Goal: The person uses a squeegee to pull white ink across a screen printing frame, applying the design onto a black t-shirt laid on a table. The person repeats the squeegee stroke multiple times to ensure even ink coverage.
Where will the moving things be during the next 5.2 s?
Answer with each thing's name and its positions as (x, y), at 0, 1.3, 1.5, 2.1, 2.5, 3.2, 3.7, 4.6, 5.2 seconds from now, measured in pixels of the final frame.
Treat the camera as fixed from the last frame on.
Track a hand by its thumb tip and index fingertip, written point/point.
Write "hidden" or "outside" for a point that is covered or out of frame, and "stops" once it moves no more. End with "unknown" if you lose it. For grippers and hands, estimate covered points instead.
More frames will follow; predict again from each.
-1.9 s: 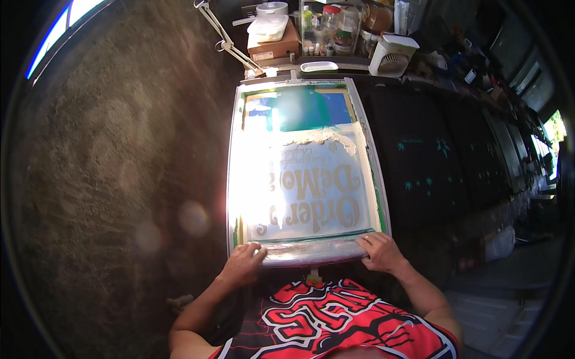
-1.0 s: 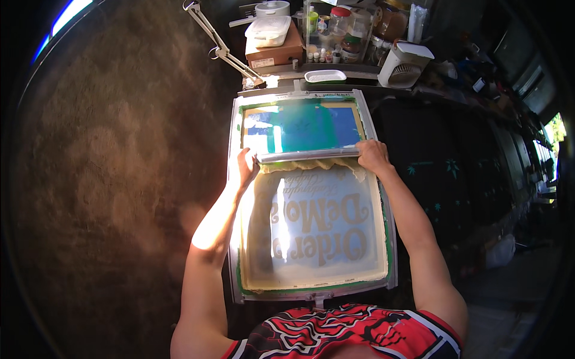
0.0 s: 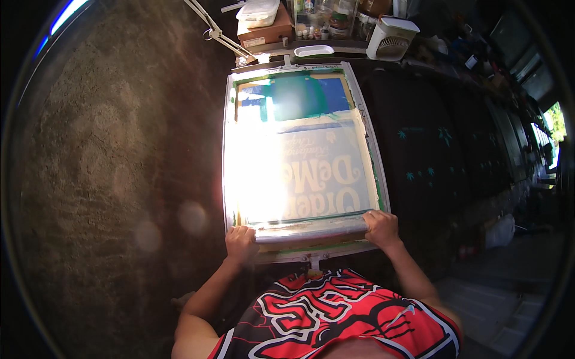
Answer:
metal squeegee with green blade: (310, 230) (302, 187) (297, 152) (294, 121) (301, 177) (298, 149) (297, 130) (298, 172) (294, 137)
left hand: (252, 235)/(252, 235) (246, 188)/(246, 189) (241, 156)/(243, 154) (239, 124)/(237, 123) (242, 182)/(243, 182) (238, 149)/(238, 143) (241, 134)/(240, 132) (235, 178)/(237, 175) (239, 139)/(239, 138)
right hand: (370, 225)/(370, 223) (360, 177)/(358, 176) (350, 144)/(348, 142) (346, 111)/(342, 111) (358, 167)/(357, 167) (358, 140)/(355, 139) (350, 124)/(348, 124) (359, 165)/(358, 165) (349, 131)/(346, 130)

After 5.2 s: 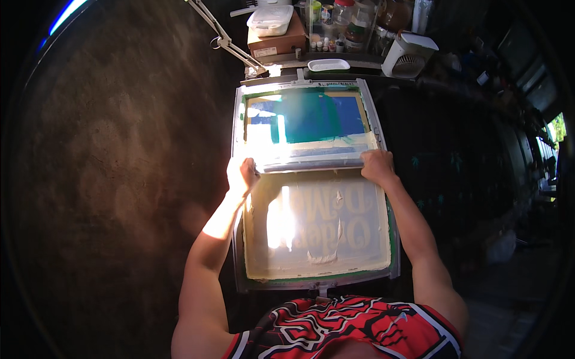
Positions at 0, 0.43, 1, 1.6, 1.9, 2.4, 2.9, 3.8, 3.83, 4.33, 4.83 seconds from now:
metal squeegee with green blade: (309, 164) (318, 253) (318, 273) (324, 286) stops
screen printing frame: (313, 176) (313, 176) (313, 176) (313, 176) (315, 175) (313, 174) (314, 172) (380, 171) (384, 171) (413, 167) (415, 167)
left hand: (251, 169)/(252, 169) (260, 260)/(259, 264) (262, 290)/(259, 290) (271, 312)/(272, 308) (234, 284)/(231, 277) (231, 264)/(240, 271) (230, 261)/(240, 269) (365, 264)/(365, 278) (374, 262)/(374, 275) (438, 242)/(432, 254) (442, 242)/(434, 255)
right hand: (369, 165)/(366, 163) (379, 255)/(379, 254) (381, 280)/(382, 280) (383, 302)/(381, 294) (405, 277)/(409, 263) (402, 252)/(403, 245) (404, 254)/(405, 246) (475, 236)/(473, 232) (478, 235)/(476, 230) (499, 219)/(498, 216) (502, 220)/(499, 218)

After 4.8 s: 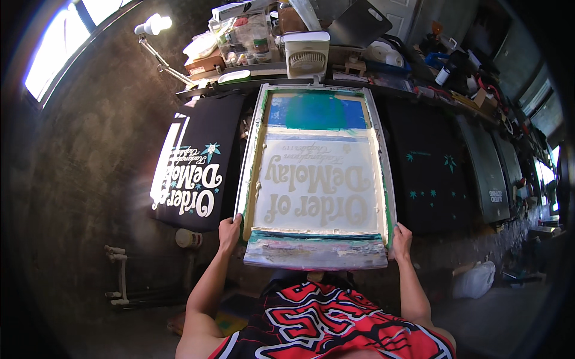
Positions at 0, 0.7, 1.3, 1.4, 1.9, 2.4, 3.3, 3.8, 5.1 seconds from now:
metal squeegee with green blade: (315, 252) (315, 252) (316, 246) (316, 244) (315, 220) (315, 130) (316, 187) (316, 157) (315, 232)
left hand: (239, 214)/(237, 229) (245, 213)/(241, 226) (256, 247)/(259, 230) (258, 257)/(266, 242) (263, 220)/(268, 212) (270, 131)/(271, 129) (262, 183)/(262, 181) (264, 156)/(264, 154) (262, 233)/(262, 227)
right hand: (396, 226)/(394, 223) (394, 221)/(394, 224) (375, 252)/(375, 236) (372, 257)/(369, 242) (368, 217)/(365, 212) (359, 132)/(356, 131) (368, 184)/(364, 182) (369, 158)/(367, 158) (369, 230)/(367, 226)

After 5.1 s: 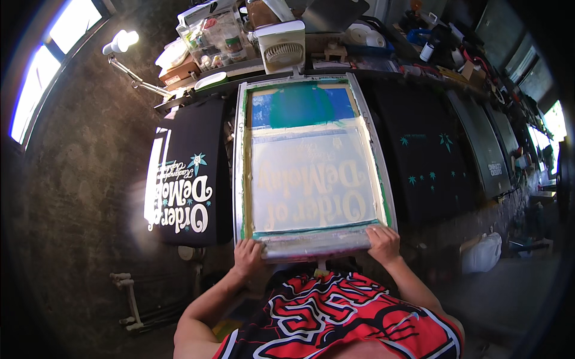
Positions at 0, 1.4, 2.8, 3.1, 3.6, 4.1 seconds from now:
metal squeegee with green blade: (315, 241) (301, 125) (313, 241) (320, 252) stops
left hand: (261, 250)/(259, 245) (250, 127)/(250, 123) (256, 252)/(254, 249) (264, 265)/(264, 258) (236, 248)/(233, 245) (233, 234)/(238, 246)
right hand: (374, 234)/(371, 232) (351, 117)/(348, 117) (374, 238)/(372, 235) (380, 251)/(378, 247) (401, 233)/(404, 223) (399, 220)/(396, 224)

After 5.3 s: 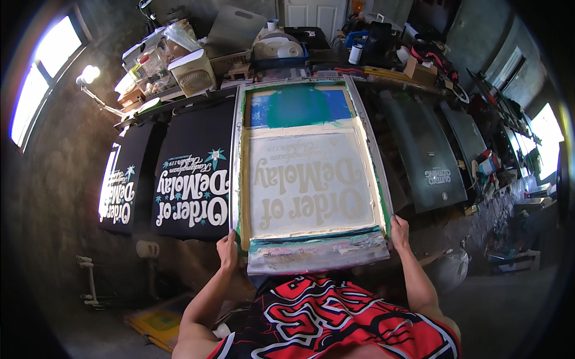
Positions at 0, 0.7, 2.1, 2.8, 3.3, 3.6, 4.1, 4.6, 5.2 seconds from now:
metal squeegee with green blade: (318, 254) (318, 254) (318, 254) (318, 254) (318, 254) (334, 247) (333, 243) (326, 198) (320, 135)
screen printing frame: (305, 162) (325, 162) (323, 163) (327, 159) (325, 157) (321, 162) stops
left hand: (231, 230)/(235, 241) (274, 222)/(271, 234) (270, 223)/(267, 235) (281, 225)/(277, 238) (282, 221)/(275, 228) (304, 258)/(310, 238) (304, 243)/(309, 227) (295, 180)/(298, 168) (288, 116)/(289, 113)
right hand: (392, 216)/(390, 220) (414, 207)/(412, 212) (409, 209)/(407, 208) (415, 211)/(418, 215) (413, 206)/(415, 206) (405, 234)/(401, 221) (400, 219)/(397, 212) (384, 164)/(382, 160) (374, 115)/(373, 115)

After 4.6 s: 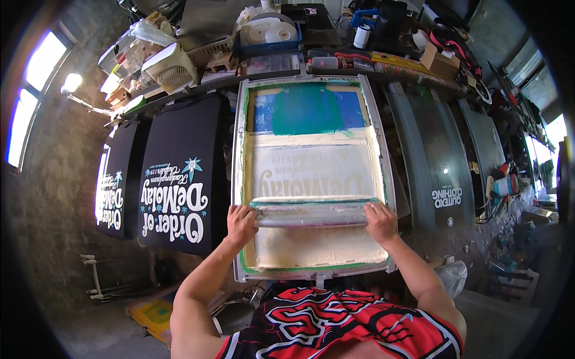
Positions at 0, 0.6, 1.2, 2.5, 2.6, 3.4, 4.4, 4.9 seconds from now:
metal squeegee with green blade: (312, 214) (309, 139) (314, 215) (308, 141) (308, 140) (316, 239) (302, 151) (313, 233)
left hand: (254, 224)/(255, 214) (249, 141)/(251, 137) (253, 224)/(252, 220) (249, 145)/(250, 141) (250, 141)/(251, 137) (255, 251)/(254, 251) (242, 167)/(242, 162) (259, 277)/(259, 272)
right hand: (370, 212)/(368, 207) (368, 137)/(366, 137) (376, 216)/(373, 215) (369, 145)/(363, 140) (368, 141)/(362, 137) (377, 242)/(375, 240) (358, 145)/(352, 144) (367, 209)/(367, 211)

